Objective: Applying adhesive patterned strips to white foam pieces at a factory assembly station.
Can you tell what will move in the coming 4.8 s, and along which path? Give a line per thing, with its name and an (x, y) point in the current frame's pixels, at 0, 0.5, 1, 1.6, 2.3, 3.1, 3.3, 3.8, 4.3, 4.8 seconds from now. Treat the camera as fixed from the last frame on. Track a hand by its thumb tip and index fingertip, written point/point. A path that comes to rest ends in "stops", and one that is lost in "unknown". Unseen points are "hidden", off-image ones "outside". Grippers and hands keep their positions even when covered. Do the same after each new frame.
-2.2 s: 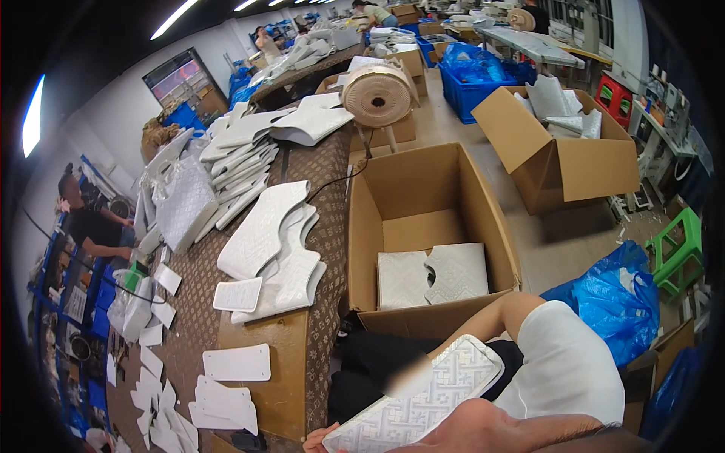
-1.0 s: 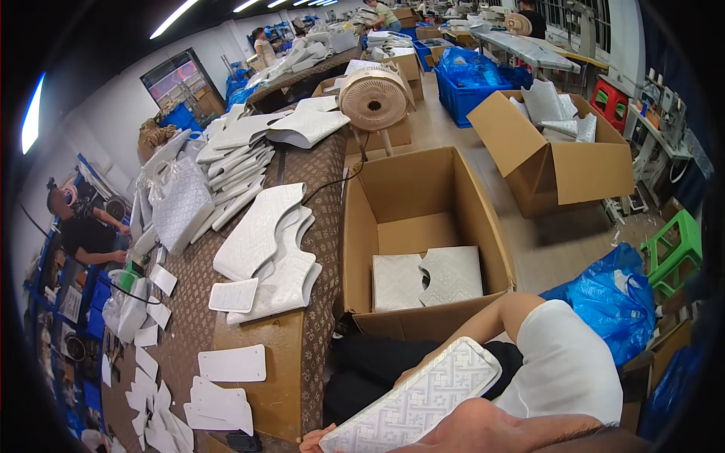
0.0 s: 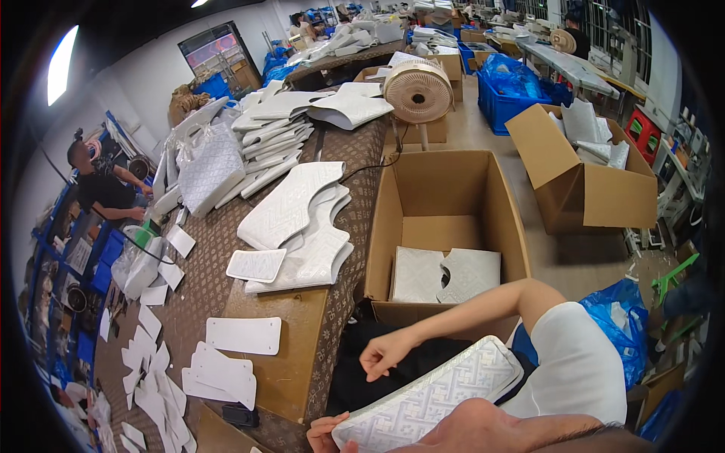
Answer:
white patterned bag shell with oblong base panel: (431, 399) (423, 404) (407, 403) (408, 409) (405, 404) stops
left hand: (355, 440)/(339, 426) (359, 430)/(335, 419) (361, 420)/(339, 408) (364, 425)/(343, 414) (364, 422)/(342, 413) (364, 421)/(343, 413) (363, 421)/(342, 414) (362, 420)/(343, 414) (360, 421)/(344, 417) (363, 421)/(350, 415)
right hand: (369, 381)/(379, 378) (350, 419)/(346, 413) (345, 404)/(338, 404) (348, 407)/(344, 410) (341, 406)/(344, 408) (342, 405)/(343, 408) (341, 403)/(344, 406) (342, 404)/(345, 407) (345, 406)/(349, 409) (353, 403)/(353, 408)

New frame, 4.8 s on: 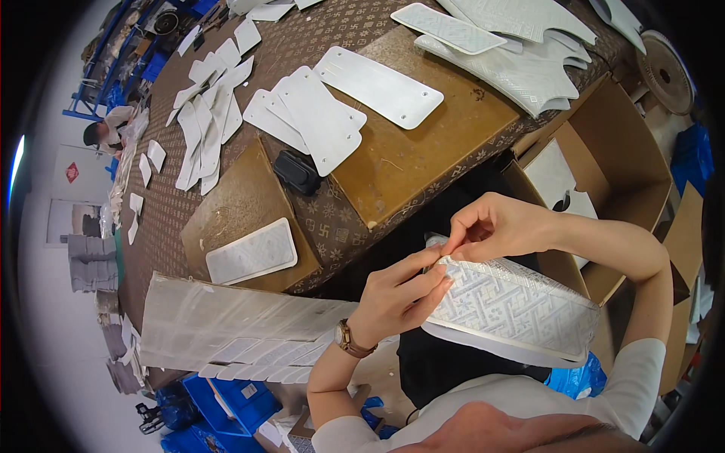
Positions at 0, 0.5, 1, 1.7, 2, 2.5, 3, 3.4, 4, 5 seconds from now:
white patterned bag shell with oblong base panel: (511, 310) (510, 314) (510, 317) (510, 317) (508, 320) (509, 317) (508, 317) (510, 319) (513, 317) (529, 307)
left hand: (444, 284)/(443, 270) (437, 279)/(436, 256) (440, 271)/(441, 248) (445, 272)/(441, 248) (446, 273)/(442, 248) (441, 275)/(441, 245) (443, 273)/(444, 248) (441, 275)/(440, 251) (441, 279)/(439, 243) (445, 263)/(453, 223)

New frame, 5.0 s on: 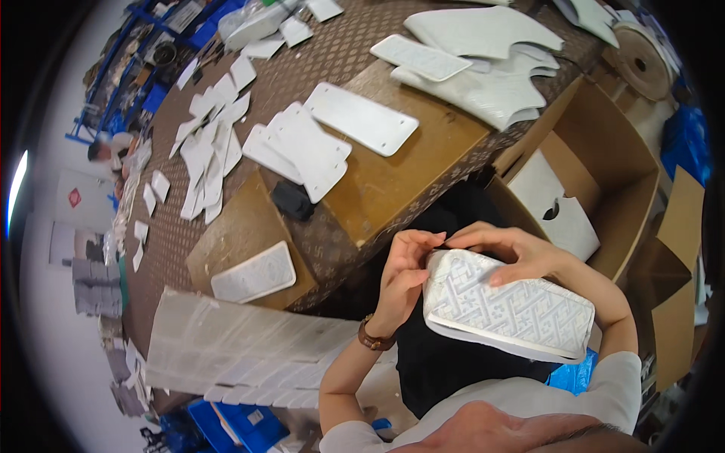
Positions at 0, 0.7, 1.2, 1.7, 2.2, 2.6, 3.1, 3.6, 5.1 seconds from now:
white patterned bag shell with oblong base panel: (509, 308) (563, 259) (450, 341) (460, 327) (452, 340) (443, 336) (451, 338) (453, 341) (453, 345)
left hand: (426, 274)/(431, 238) (541, 297)/(540, 237) (432, 314)/(447, 289) (398, 339)/(411, 290) (379, 362)/(389, 309) (383, 364)/(388, 312) (389, 363)/(397, 316) (391, 368)/(400, 323) (385, 377)/(391, 352)
right hand: (484, 279)/(456, 246) (603, 209)/(610, 167) (501, 327)/(492, 301) (509, 297)/(506, 275) (498, 302)/(504, 285) (493, 302)/(502, 283) (503, 305)/(513, 285) (502, 307)/(511, 287) (491, 309)/(499, 290)

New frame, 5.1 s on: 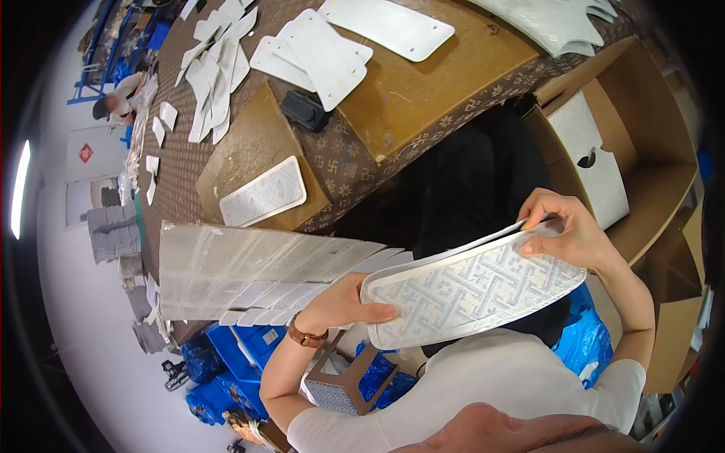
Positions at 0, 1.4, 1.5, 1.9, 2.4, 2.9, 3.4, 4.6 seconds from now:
white patterned bag shell with oblong base panel: (473, 289) (459, 328) (458, 336) (473, 354) (479, 353) (493, 346) (504, 351) (483, 358)
left hand: (396, 316)/(405, 285) (475, 325)/(491, 303) (473, 331)/(492, 307) (475, 344)/(503, 301) (472, 355)/(502, 305) (479, 354)/(509, 309) (473, 372)/(525, 323) (521, 334)/(520, 333)
right hand: (522, 255)/(533, 235) (502, 311)/(510, 289) (505, 318)/(511, 296) (528, 323)/(522, 306) (534, 319)/(534, 295) (532, 316)/(530, 297) (539, 328)/(535, 305) (546, 333)/(545, 330)

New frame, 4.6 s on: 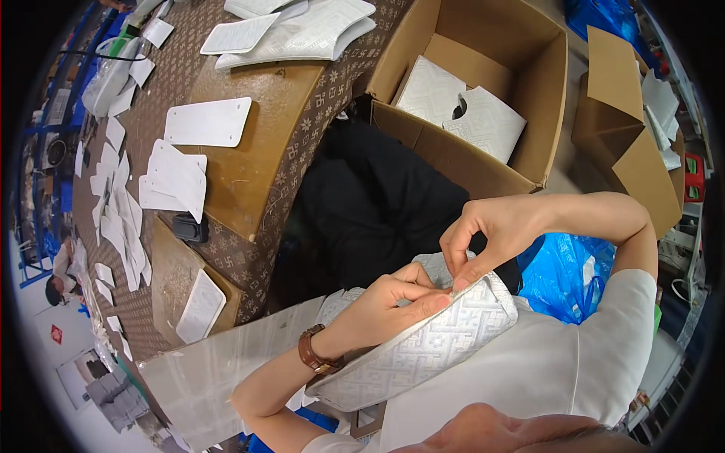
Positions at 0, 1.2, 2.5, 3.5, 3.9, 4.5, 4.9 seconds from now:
white patterned bag shell with oblong base panel: (419, 345) (409, 360) (391, 360) (389, 357) (369, 347) (377, 314) (357, 287)
left hand: (443, 306)/(448, 303) (401, 346)/(415, 341) (364, 367)/(373, 374) (353, 374)/(365, 374) (334, 370)/(333, 348) (331, 342)/(323, 329) (312, 343)/(299, 330)
right hand: (463, 291)/(466, 288) (432, 318)/(448, 296) (386, 342)/(393, 323) (359, 355)/(360, 341) (352, 333)/(354, 322) (332, 320)/(343, 303) (403, 193)/(392, 179)

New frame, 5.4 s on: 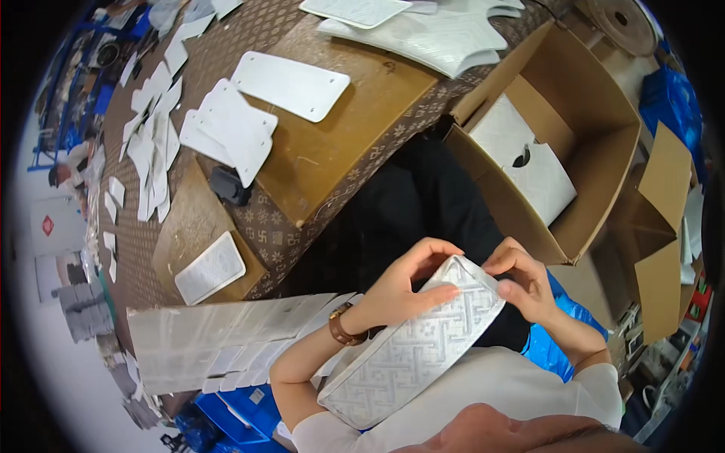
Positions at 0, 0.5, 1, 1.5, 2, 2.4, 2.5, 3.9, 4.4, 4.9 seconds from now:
white patterned bag shell with oblong base panel: (413, 343) (408, 341) (404, 323) (402, 315) (407, 319) (409, 357) (411, 353) (420, 367) stops
left hand: (450, 290)/(455, 252) (434, 298)/(440, 264) (417, 285)/(420, 255) (406, 282)/(409, 253) (415, 287)/(417, 257) (454, 309)/(462, 276) (455, 310)/(462, 276) (445, 341)/(453, 309) stops
right hand: (496, 296)/(483, 270) (474, 280)/(454, 271) (453, 274)/(435, 267) (440, 267)/(424, 263) (446, 270)/(432, 267) (473, 285)/(467, 282) (475, 286)/(469, 285) (468, 314)/(467, 314) (466, 313)/(473, 316) (463, 316)/(473, 316)

